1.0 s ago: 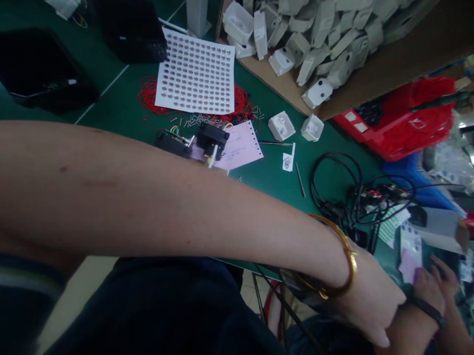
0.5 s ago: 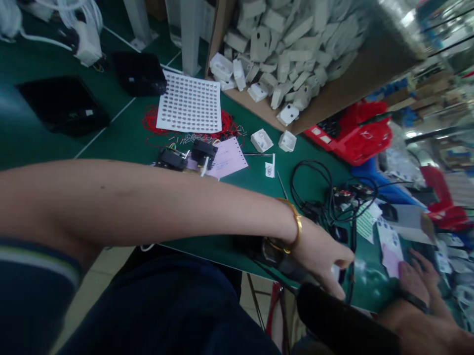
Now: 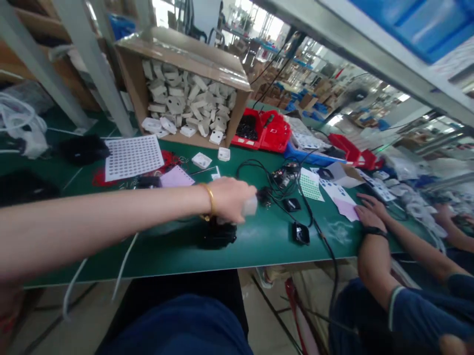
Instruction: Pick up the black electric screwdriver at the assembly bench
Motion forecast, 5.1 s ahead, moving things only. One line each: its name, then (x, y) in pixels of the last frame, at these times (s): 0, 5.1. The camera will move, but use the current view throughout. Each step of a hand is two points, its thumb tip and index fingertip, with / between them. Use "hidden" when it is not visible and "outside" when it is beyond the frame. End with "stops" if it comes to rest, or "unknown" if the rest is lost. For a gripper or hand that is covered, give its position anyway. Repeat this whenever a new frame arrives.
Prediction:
black electric screwdriver: (400, 342) (266, 278)
silver valve with black actuator: (226, 225) (414, 224)
left hand: (242, 220)/(248, 201) (273, 252)/(279, 267)
right hand: (369, 196)/(360, 201) (326, 222)/(297, 234)

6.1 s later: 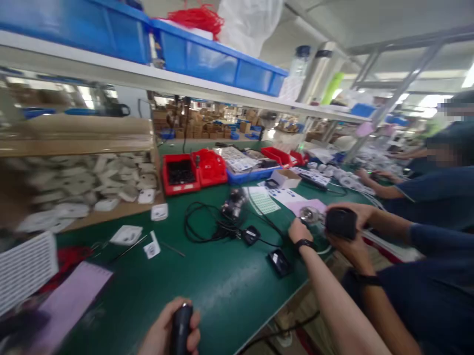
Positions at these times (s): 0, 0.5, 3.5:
black electric screwdriver: outside (179, 352) hidden
thin metal screwdriver bit: (174, 249) (169, 249) (199, 316)
right hand: (294, 222)/(298, 225) (185, 246)/(189, 244) (194, 345)/(195, 329)

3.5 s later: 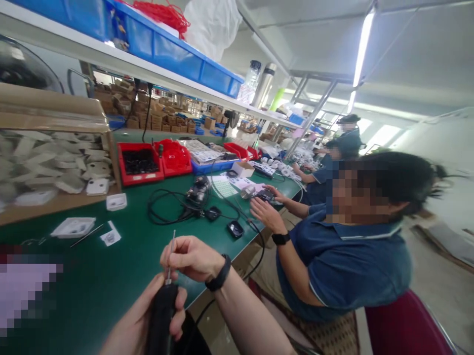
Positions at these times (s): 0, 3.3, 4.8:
black electric screwdriver: hidden (165, 276) (197, 259)
thin metal screwdriver bit: (172, 254) (20, 263) hidden
right hand: (170, 267)/(168, 266) (169, 296)/(160, 278) (195, 262)/(192, 254)

